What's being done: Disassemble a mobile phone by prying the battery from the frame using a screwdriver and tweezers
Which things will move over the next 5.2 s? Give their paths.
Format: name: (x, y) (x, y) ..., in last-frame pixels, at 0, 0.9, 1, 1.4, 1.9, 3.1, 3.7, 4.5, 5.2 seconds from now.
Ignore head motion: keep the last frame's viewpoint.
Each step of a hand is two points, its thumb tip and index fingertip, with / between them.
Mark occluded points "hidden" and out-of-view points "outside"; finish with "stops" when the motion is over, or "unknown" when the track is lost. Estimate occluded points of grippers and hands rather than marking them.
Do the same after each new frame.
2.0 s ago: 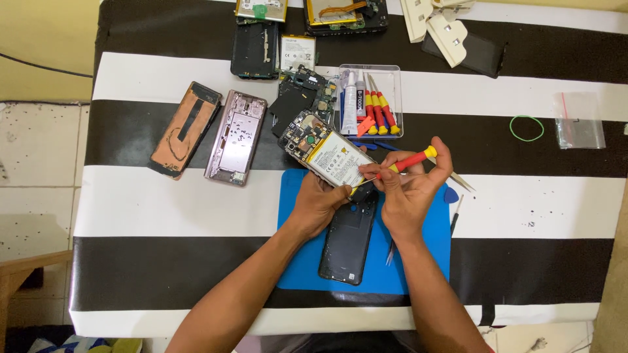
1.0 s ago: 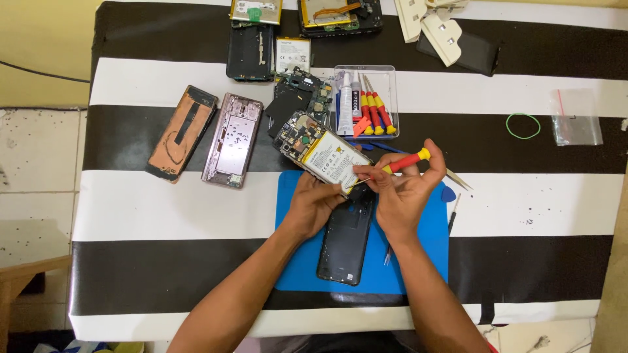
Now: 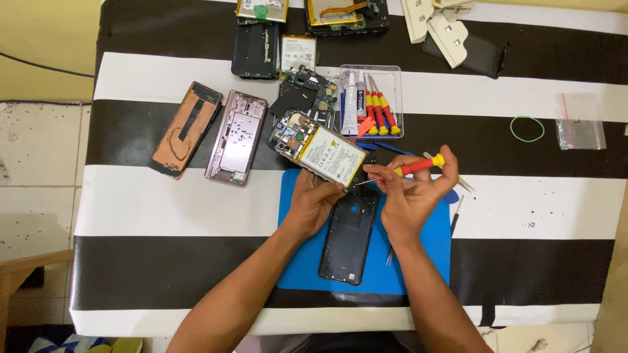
left hand: (341, 184)/(334, 154) (353, 187)/(339, 143) (353, 187)/(339, 145) (353, 188)/(340, 143) (353, 190)/(337, 145) (353, 191)/(338, 144) (349, 188)/(338, 145) stops
right hand: (389, 167)/(443, 149) (381, 173)/(435, 152) (380, 172)/(434, 151) (397, 165)/(445, 149) (397, 164)/(441, 148) (391, 166)/(442, 150) (393, 170)/(444, 152) (393, 179)/(451, 157) (396, 179)/(456, 158)

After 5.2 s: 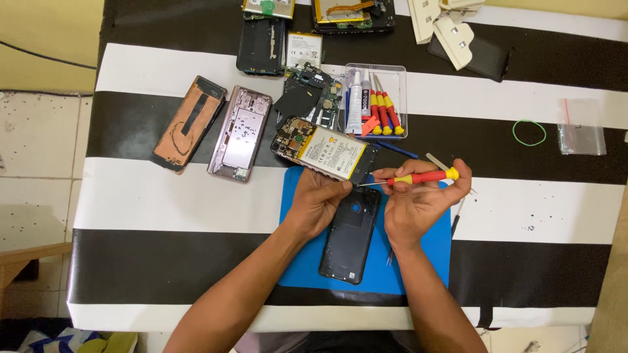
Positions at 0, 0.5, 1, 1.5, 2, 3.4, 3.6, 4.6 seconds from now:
right hand: (401, 180)/(461, 160) (401, 178)/(458, 157) (390, 188)/(452, 167) (382, 180)/(444, 158) (382, 182)/(445, 159) (381, 181)/(444, 165) (381, 184)/(443, 168) (382, 181)/(444, 161)

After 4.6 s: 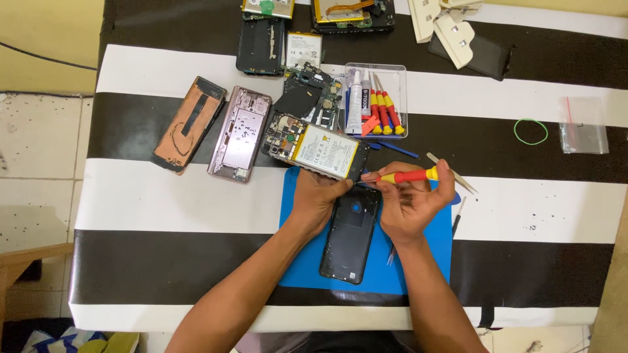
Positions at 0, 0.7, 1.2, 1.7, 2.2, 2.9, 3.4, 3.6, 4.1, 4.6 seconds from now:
opened phone with white battery: (316, 148) (316, 148) (303, 138) (308, 138) (307, 140) (319, 142) (318, 142) (319, 143) (318, 141) (324, 144)
red and yellow screwdriver: (398, 177) (402, 177) (399, 164) (403, 204) (393, 215) stops
metal tweezers: (391, 255) (391, 255) (391, 255) (391, 255) (403, 227) (402, 162) (388, 152) (389, 157) (393, 159) (403, 158)
left hand: (353, 177)/(337, 144) (354, 180)/(335, 142) (341, 176)/(317, 135) (342, 181)/(321, 137) (339, 178)/(323, 137) (346, 182)/(329, 138) (346, 181)/(331, 138) (347, 182)/(332, 139) (345, 181)/(331, 141) (353, 186)/(335, 143)
right hand: (382, 181)/(444, 160) (385, 179)/(451, 160) (387, 169)/(427, 132) (395, 218)/(412, 176) (400, 244)/(411, 234) (393, 175)/(390, 178) (385, 174)/(383, 178) (386, 173)/(384, 177) (384, 173)/(382, 179) (404, 170)/(400, 171)

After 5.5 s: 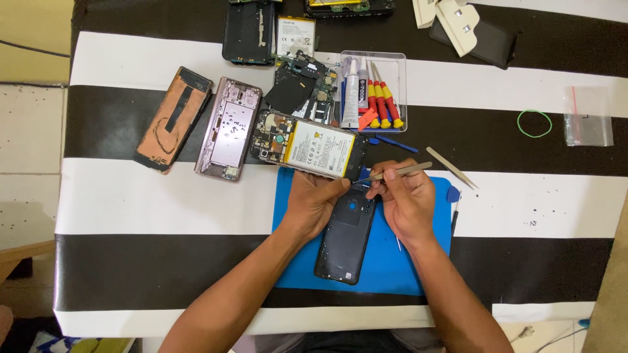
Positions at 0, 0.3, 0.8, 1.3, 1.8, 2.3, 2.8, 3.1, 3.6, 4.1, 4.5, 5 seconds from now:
metal tweezers: (392, 174) (393, 173) (399, 183) (398, 182) (401, 188) (400, 188) (400, 188) (402, 182) (399, 177) (407, 177) (384, 231) (371, 228)
left hand: (350, 181)/(329, 140) (349, 181)/(330, 140) (349, 182)/(331, 139) (349, 180)/(330, 135) (352, 183)/(339, 143) (351, 183)/(340, 143) (353, 182)/(342, 143) (352, 183)/(337, 141) (352, 185)/(334, 138) (348, 181)/(332, 137) (342, 177)/(327, 138) (344, 178)/(332, 140)
right hand: (388, 171)/(387, 173) (388, 171)/(387, 172) (395, 183)/(396, 181) (391, 185)/(392, 183) (394, 188)/(394, 187) (396, 188)/(395, 189) (393, 188)/(395, 188) (396, 182)/(398, 181) (391, 175)/(393, 173) (402, 174)/(406, 172) (372, 231)/(374, 229) (356, 226)/(356, 227)

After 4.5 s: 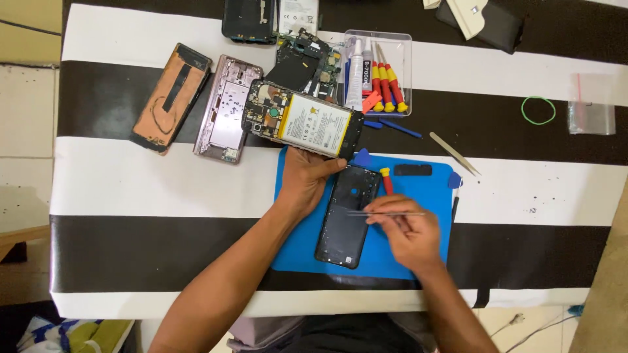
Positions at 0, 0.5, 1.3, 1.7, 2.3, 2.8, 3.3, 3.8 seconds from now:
opened phone with white battery: (302, 121) (307, 122) (307, 122) (308, 123) (316, 125) (314, 125) (314, 130) (318, 132)
metal tweezers: (387, 213) (374, 211) (372, 213) (372, 212) (393, 202) (381, 199) (404, 187) (402, 183)
left hand: (345, 160)/(330, 119) (347, 160)/(335, 122) (347, 160)/(331, 120) (348, 160)/(333, 120) (355, 170)/(339, 120) (352, 166)/(337, 117) (355, 173)/(341, 129) (357, 181)/(339, 133)
right hand: (374, 215)/(376, 212) (357, 209)/(357, 211) (359, 210)/(356, 212) (360, 208)/(357, 212) (385, 203)/(386, 201) (371, 201)/(371, 197) (403, 186)/(402, 184) (402, 186)/(401, 180)

